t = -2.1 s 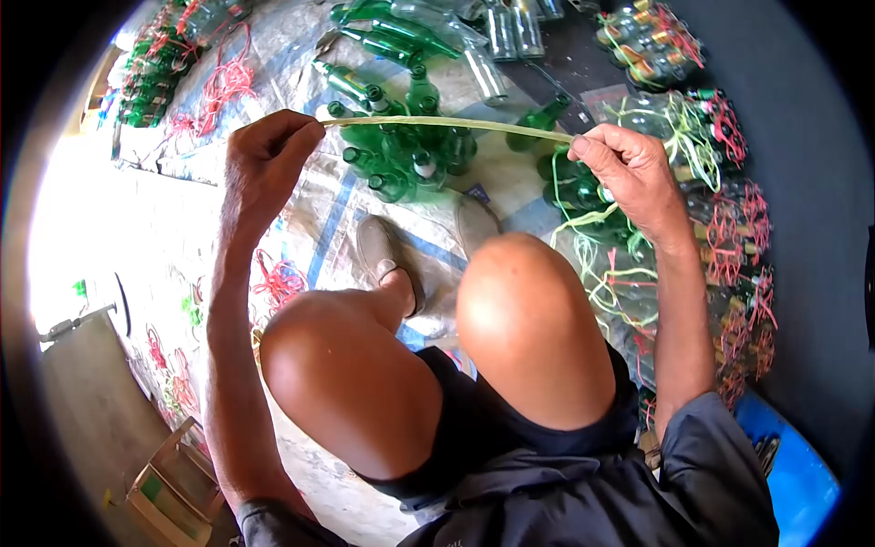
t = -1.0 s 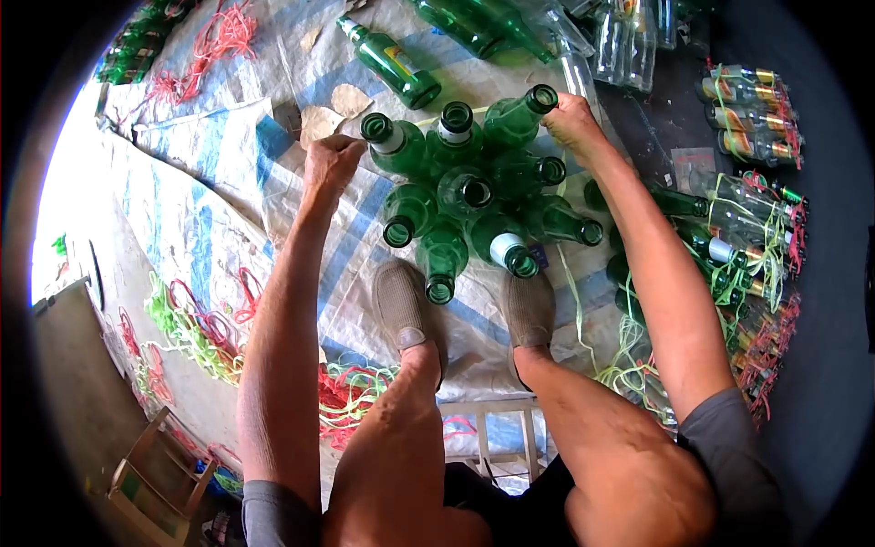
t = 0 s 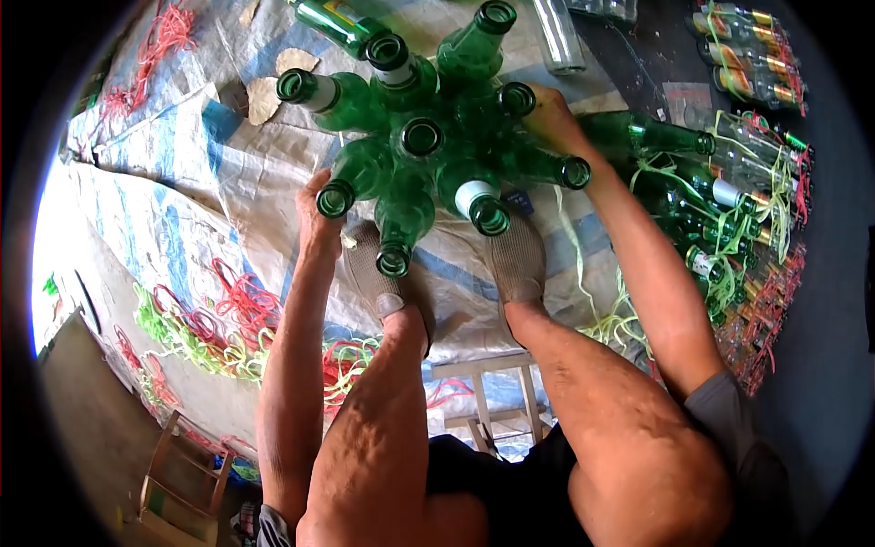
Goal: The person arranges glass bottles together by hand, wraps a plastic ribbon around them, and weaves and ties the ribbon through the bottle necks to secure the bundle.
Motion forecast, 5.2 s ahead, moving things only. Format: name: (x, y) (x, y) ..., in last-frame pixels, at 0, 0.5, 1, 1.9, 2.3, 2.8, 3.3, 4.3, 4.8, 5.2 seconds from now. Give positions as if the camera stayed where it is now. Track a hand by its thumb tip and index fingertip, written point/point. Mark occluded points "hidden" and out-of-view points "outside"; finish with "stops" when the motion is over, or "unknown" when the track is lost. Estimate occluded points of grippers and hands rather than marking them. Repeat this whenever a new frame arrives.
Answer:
light green plastic ribbon: (571, 239) (571, 253) (414, 281) (529, 196) (530, 222) (521, 210) (519, 208) (522, 196) (530, 188) (533, 187)
left hand: (344, 176)/(349, 176) (371, 218)/(381, 218) (414, 237)/(422, 236) (469, 235)/(477, 238) (495, 215)/(507, 219) (510, 207)/(517, 220) (503, 208)/(511, 219) (512, 224)/(514, 238) (525, 192)/(524, 206) (532, 191)/(523, 190)
right hand: (506, 91)/(502, 95) (536, 156)/(528, 150) (532, 180)/(527, 184) (522, 211)/(523, 213) (523, 253)/(522, 275) (510, 260)/(501, 270) (524, 206)/(523, 219) (526, 208)/(517, 214) (557, 181)/(553, 192) (569, 175)/(562, 185)

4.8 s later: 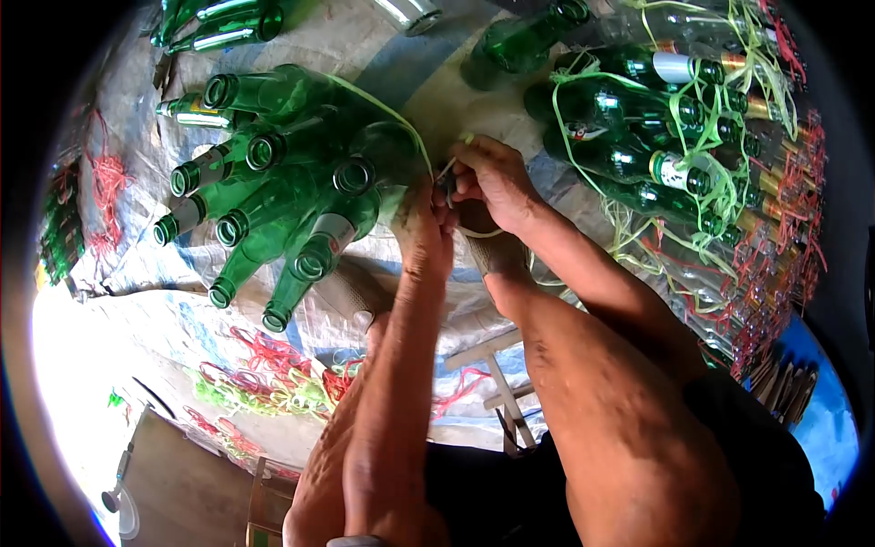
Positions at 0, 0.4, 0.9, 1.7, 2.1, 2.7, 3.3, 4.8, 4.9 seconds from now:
light green plastic ribbon: (429, 167) (434, 164) (438, 159) (441, 155) (426, 146) (424, 130) (430, 155) (428, 148) (383, 109)
left hand: (427, 174)/(431, 188) (434, 169)/(426, 171) (437, 170)/(434, 166) (433, 168)/(429, 161) (434, 167)/(429, 163) (425, 160)/(431, 174) (429, 161)/(429, 172) (423, 160)/(419, 169) (422, 167)/(410, 178)
right hand: (456, 145)/(458, 159) (468, 132)/(467, 145) (465, 134)/(469, 150) (466, 121)/(467, 136) (423, 119)/(426, 134) (429, 151)/(429, 157) (444, 164)/(443, 161) (426, 125)/(437, 146) (416, 117)/(429, 136)

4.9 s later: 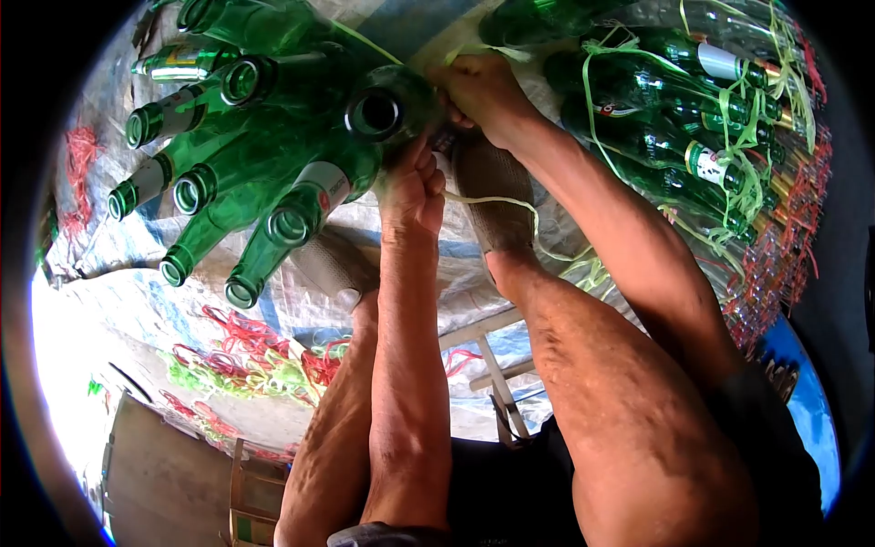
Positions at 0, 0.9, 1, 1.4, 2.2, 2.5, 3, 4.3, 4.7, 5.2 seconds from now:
light green plastic ribbon: (390, 57) (380, 52) (380, 51) (382, 53) (390, 58) (392, 60) (460, 141) (429, 150) (433, 149) (429, 142)
left hand: (430, 126)/(414, 139) (425, 134)/(414, 143) (425, 132)/(417, 139) (415, 130)/(405, 146) (421, 131)/(409, 144) (436, 127)/(424, 134) (439, 124)/(444, 126) (422, 144)/(436, 148) (426, 144)/(443, 140) (421, 141)/(426, 146)
right hand: (428, 69)/(441, 92) (450, 62)/(437, 82) (456, 57)/(436, 74) (448, 48)/(450, 66) (452, 53)/(450, 67) (477, 72)/(464, 88) (486, 107)/(477, 126) (431, 123)/(430, 122) (430, 131)/(425, 128) (425, 129)/(433, 134)

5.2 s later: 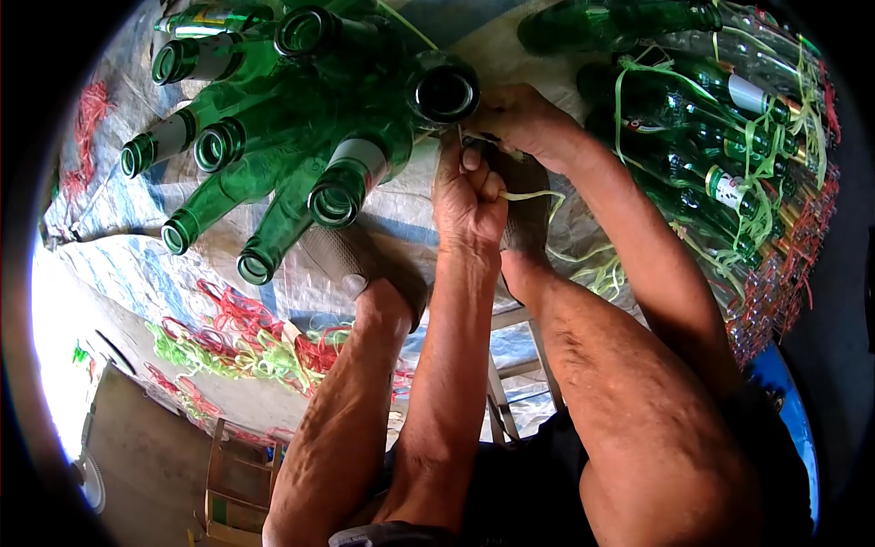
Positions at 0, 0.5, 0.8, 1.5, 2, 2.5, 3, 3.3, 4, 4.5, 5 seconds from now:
light green plastic ribbon: (459, 134) (455, 131) (459, 129) (464, 123) (465, 121) (483, 146) (517, 191) (518, 183) (473, 120) stops
left hand: (451, 132)/(456, 138) (460, 139)/(454, 128) (464, 137)/(466, 129) (466, 136)/(465, 125) (468, 131)/(466, 123) (471, 120)/(464, 123) (464, 121)/(467, 118) (462, 122)/(464, 124) (468, 120)/(467, 122) (470, 122)/(463, 118) (472, 123)/(454, 112)
right hand: (459, 120)/(465, 126) (464, 121)/(471, 133) (469, 123)/(474, 132) (470, 121)/(471, 131) (472, 121)/(476, 131) (474, 118)/(473, 120) (482, 114)/(476, 108) (479, 111)/(470, 103) (480, 115)/(465, 118) stops

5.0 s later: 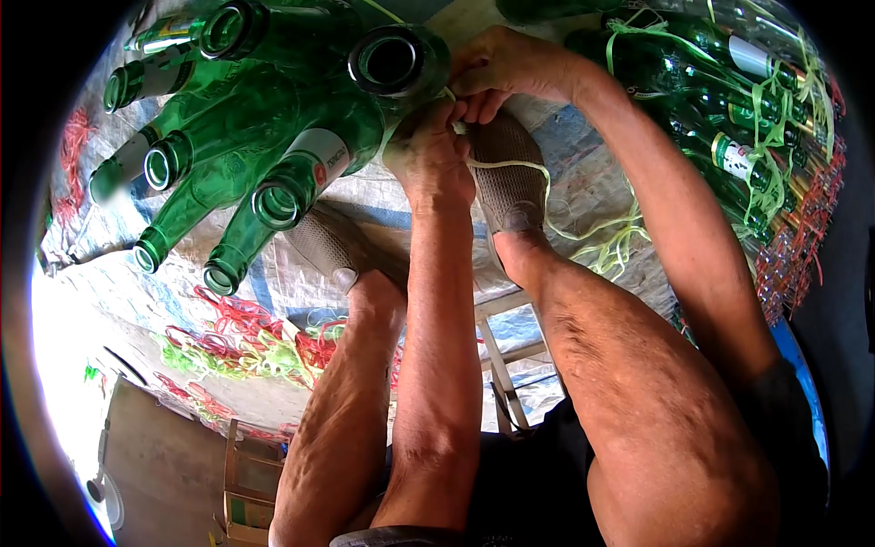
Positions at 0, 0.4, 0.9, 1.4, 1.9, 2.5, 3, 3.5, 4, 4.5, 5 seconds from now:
light green plastic ribbon: (451, 96) (448, 96) (446, 95) (446, 95) (443, 108) (390, 10) outside (465, 190) (460, 194) (463, 197) (478, 193)
bundle of green glass bottles: (243, 109) (243, 109) (243, 109) (243, 109) (243, 109) (243, 109) (243, 109) (252, 114) (244, 120) (251, 121) (266, 103)
left hand: (451, 99)/(431, 90) (451, 101)/(433, 93) (446, 101)/(440, 100) (450, 105)/(439, 104) (437, 115)/(423, 117) (434, 116)/(421, 123) (435, 115)/(424, 131) (430, 109)/(434, 120) (434, 115)/(429, 109) (426, 122)/(433, 121) (438, 123)/(440, 124)
right hand: (453, 89)/(443, 90) (448, 92)/(454, 100) (455, 87)/(449, 100) (454, 87)/(447, 93) (444, 66)/(443, 80) (453, 60)/(443, 70) (345, 13)/outside (290, 57)/(230, 30) (283, 50)/(228, 19) (294, 62)/(228, 39) (322, 22)/outside

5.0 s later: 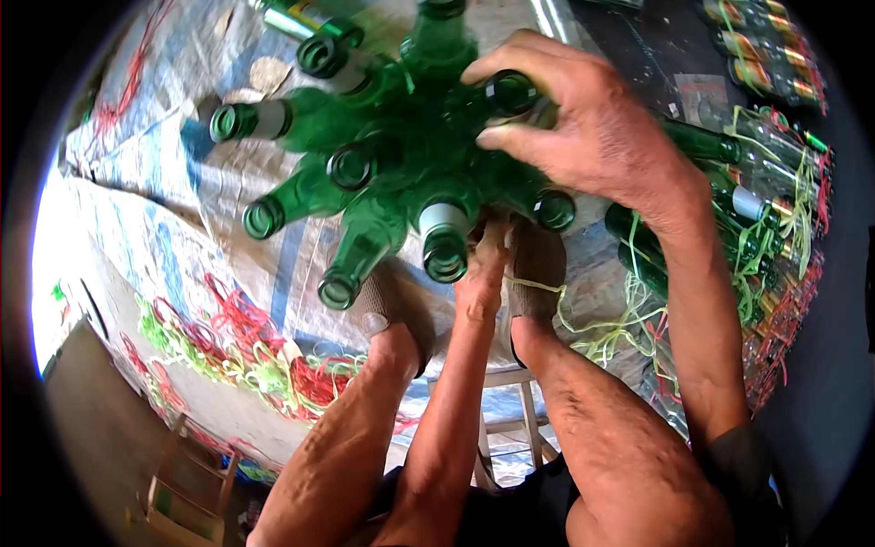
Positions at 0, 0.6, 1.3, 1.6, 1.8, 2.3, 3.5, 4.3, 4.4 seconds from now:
light green plastic ribbon: (533, 284) (525, 132) (497, 232) (515, 311) (531, 363) (513, 440) stops
bundle of green glass bottles: (396, 150) (391, 142) (391, 142) (391, 142) (391, 142) (394, 139) (414, 131) (392, 139) (392, 137)
left hand: (506, 218)/(507, 219) (504, 214)/(503, 221) (493, 240)/(496, 239) (468, 252)/(464, 245) (479, 269)/(446, 259) (474, 244)/(405, 222) (470, 230)/(431, 211) stops
right hand: (500, 128)/(481, 75) (563, 157)/(553, 135) (548, 210)/(545, 202) (590, 262)/(591, 263) (632, 313)/(645, 281) (306, 87)/(278, 35) (304, 64)/(285, 32) (369, 187)/(347, 141) (363, 173)/(339, 132)

